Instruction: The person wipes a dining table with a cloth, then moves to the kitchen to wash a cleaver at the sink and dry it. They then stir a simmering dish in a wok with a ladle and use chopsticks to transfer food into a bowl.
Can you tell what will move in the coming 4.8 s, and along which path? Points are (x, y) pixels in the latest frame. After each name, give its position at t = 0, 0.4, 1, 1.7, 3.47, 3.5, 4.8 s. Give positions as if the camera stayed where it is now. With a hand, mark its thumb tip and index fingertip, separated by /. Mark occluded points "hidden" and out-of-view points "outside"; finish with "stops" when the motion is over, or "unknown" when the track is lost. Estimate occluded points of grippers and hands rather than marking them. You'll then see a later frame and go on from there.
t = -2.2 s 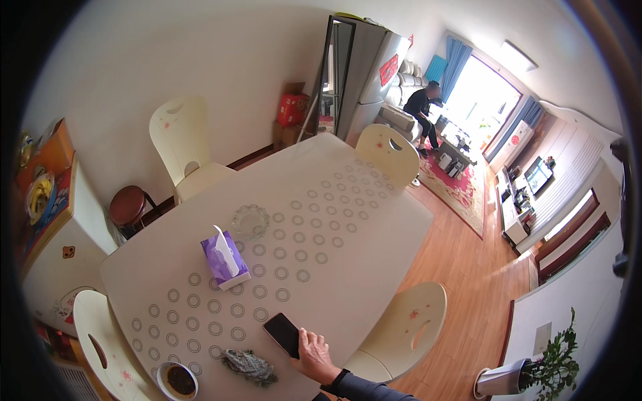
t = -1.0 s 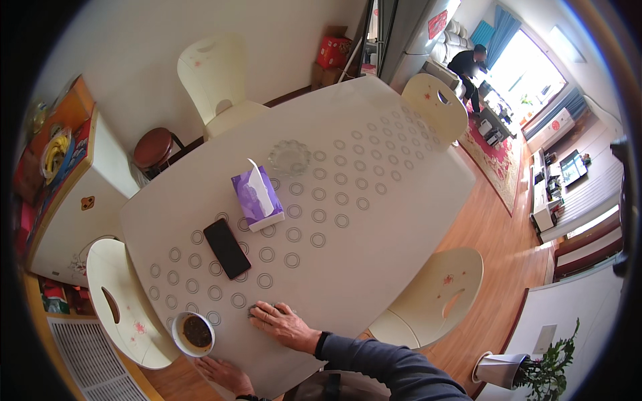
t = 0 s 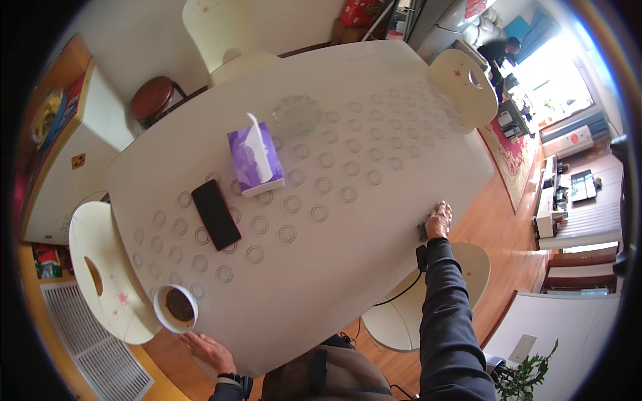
grey cleaning cloth: (426, 230) (355, 234) (306, 298) (245, 296) (202, 333) (202, 343) (298, 297)
white bowl of chili sauce: (176, 308) (176, 308) (176, 308) (182, 325) outside outside outside
left hand: (200, 336)/(183, 329) (205, 329)/(186, 322) (195, 327)/(181, 313) (196, 330)/(193, 320) outside outside outside
right hand: (432, 209)/(441, 200) (355, 220)/(362, 201) (315, 298)/(302, 283) (255, 289)/(246, 265) (226, 327)/(206, 313) (227, 335)/(207, 324) (291, 286)/(295, 263)

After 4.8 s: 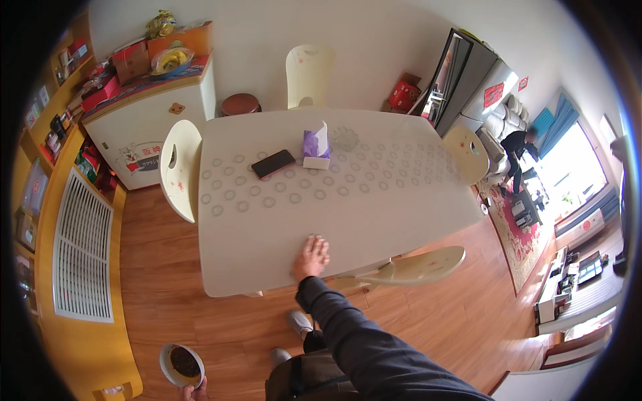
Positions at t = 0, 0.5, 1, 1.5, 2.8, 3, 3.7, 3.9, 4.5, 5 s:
grey cleaning cloth: (309, 249) (248, 274) (330, 266) (429, 294) hidden hidden hidden outside outside outside
white bowl of chili sauce: (182, 365) (180, 386) (200, 388) (237, 361) (348, 339) (348, 343) outside outside outside hidden
left hand: (202, 386)/(206, 393) outside outside (255, 383)/(251, 377) (359, 361)/(352, 358) (363, 361)/(356, 360) outside outside outside unknown
right hand: (303, 256)/(313, 237) (259, 290)/(245, 272) (333, 280)/(326, 263) (429, 287)/(425, 281) (437, 245)/(436, 237) (411, 274)/(405, 275) (293, 396)/(282, 397) outside outside outside

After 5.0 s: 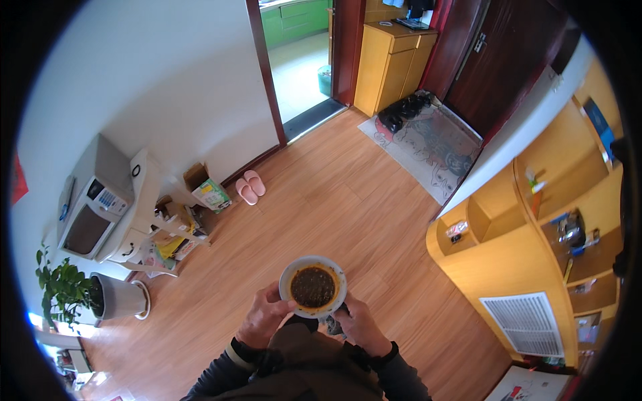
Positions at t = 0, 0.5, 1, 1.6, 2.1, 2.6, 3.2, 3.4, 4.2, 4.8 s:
grey cleaning cloth: (334, 324) (340, 227) (329, 136) (335, 85) (313, 64) (289, 43) (286, 32) (288, 30) (306, 19) (323, 15)
white bowl of chili sauce: (313, 287) (325, 170) (309, 89) (318, 54) (298, 39) (282, 23) (281, 14) (283, 12) (300, 6) outside
left hand: (295, 302)/(300, 284) (311, 177)/(316, 173) (300, 96)/(299, 99) (311, 52)/(312, 58) (295, 40)/(295, 43) (281, 31)/(281, 31) (279, 19)/(279, 19) (283, 15)/(282, 14) (296, 4)/(297, 6) outside/(304, 1)
right hand: (332, 309)/(330, 291) (341, 207)/(339, 194) (322, 120)/(319, 115) (332, 73)/(329, 73) (311, 56)/(307, 58) (287, 37)/(284, 38) (284, 27)/(282, 27) (285, 25)/(284, 26) (304, 15)/(304, 15) (322, 12)/(324, 12)

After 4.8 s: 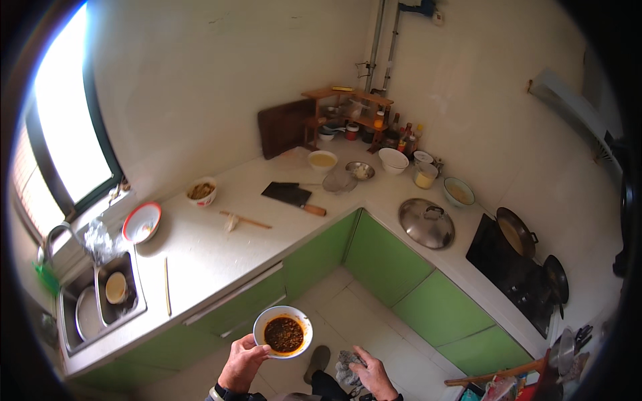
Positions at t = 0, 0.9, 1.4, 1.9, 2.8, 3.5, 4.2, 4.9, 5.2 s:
grey cleaning cloth: (349, 370) (397, 201) stops
white bowl of chili sauce: (283, 332) (334, 184) (344, 152) (347, 159) (343, 158) (354, 149) stops
small steel bowl of chopped onion: (360, 170) (360, 170) (360, 170) (372, 176) (384, 181) stops
left hand: (267, 346)/(272, 337) (326, 190)/(329, 192) (339, 157)/(341, 158) (345, 169)/(346, 168) (338, 163)/(338, 166) (338, 159)/(338, 156) (376, 211)/(376, 210) (403, 256)/(405, 252) (376, 264)/(374, 257)
right hand: (350, 364)/(354, 348) (401, 196)/(404, 185) (369, 200)/(368, 205) (379, 204)/(377, 207) (398, 215)/(400, 218) (432, 217)/(433, 219) (462, 271)/(460, 269) (482, 353)/(483, 350) (469, 319)/(467, 315)

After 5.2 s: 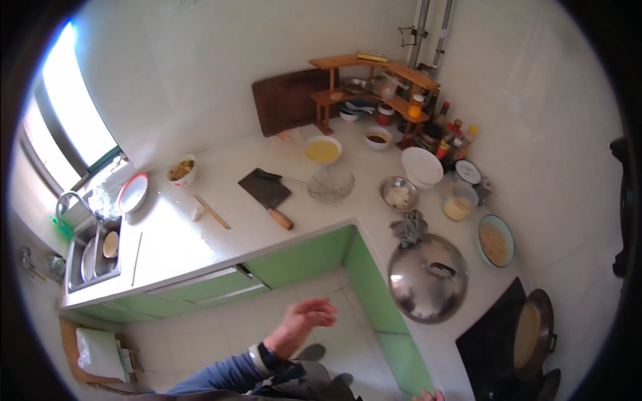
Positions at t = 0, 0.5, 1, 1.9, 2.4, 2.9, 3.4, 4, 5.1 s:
grey cleaning cloth: (409, 229) (409, 229) (409, 229) (409, 229) (409, 229) (409, 229) (409, 229) (409, 229) (238, 216)
white garlic bulb: (198, 214) (198, 214) (198, 214) (198, 214) (220, 231) (262, 200) stops
left hand: (323, 315)/(330, 302) (346, 281)/(346, 264) (228, 235)/(215, 223) (195, 244)/(191, 230) (224, 251)/(216, 236) (270, 221)/(260, 207) (278, 229)/(270, 210) (279, 207)/(272, 204) (255, 274)/(249, 253)
right hand: (429, 400)/(433, 393) (426, 392)/(426, 385) (418, 372)/(417, 369) (403, 365)/(404, 359) (404, 354)/(405, 347) (396, 339)/(394, 335) (396, 328)/(395, 319) (387, 290)/(390, 279) (256, 251)/(237, 226)

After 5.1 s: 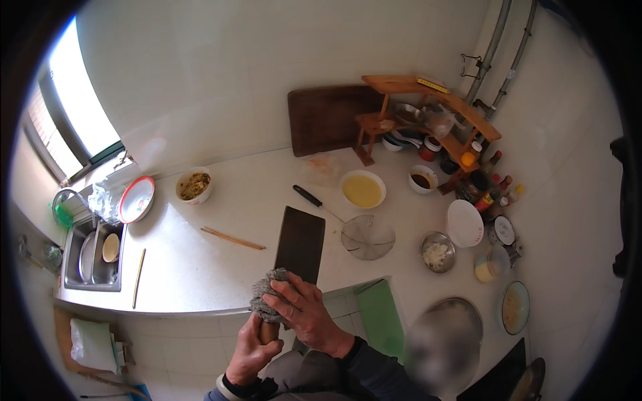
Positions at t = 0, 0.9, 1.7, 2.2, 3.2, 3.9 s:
grey cleaning cloth: (271, 295) (240, 337) (240, 308) (215, 305) (123, 303) (132, 290)
cleaver with wooden handle: (299, 251) (240, 296) (225, 323) (171, 328) (99, 353) (76, 274)
left hand: (282, 342)/(275, 316) (261, 383)/(246, 362) (271, 379)/(274, 371) (217, 374)/(226, 366) (131, 374)/(130, 371) (86, 303)/(83, 301)
right hand: (283, 315)/(266, 295) (265, 336)/(244, 329) (250, 334)/(238, 313) (231, 311)/(214, 297) (129, 301)/(118, 293) (109, 250)/(119, 240)

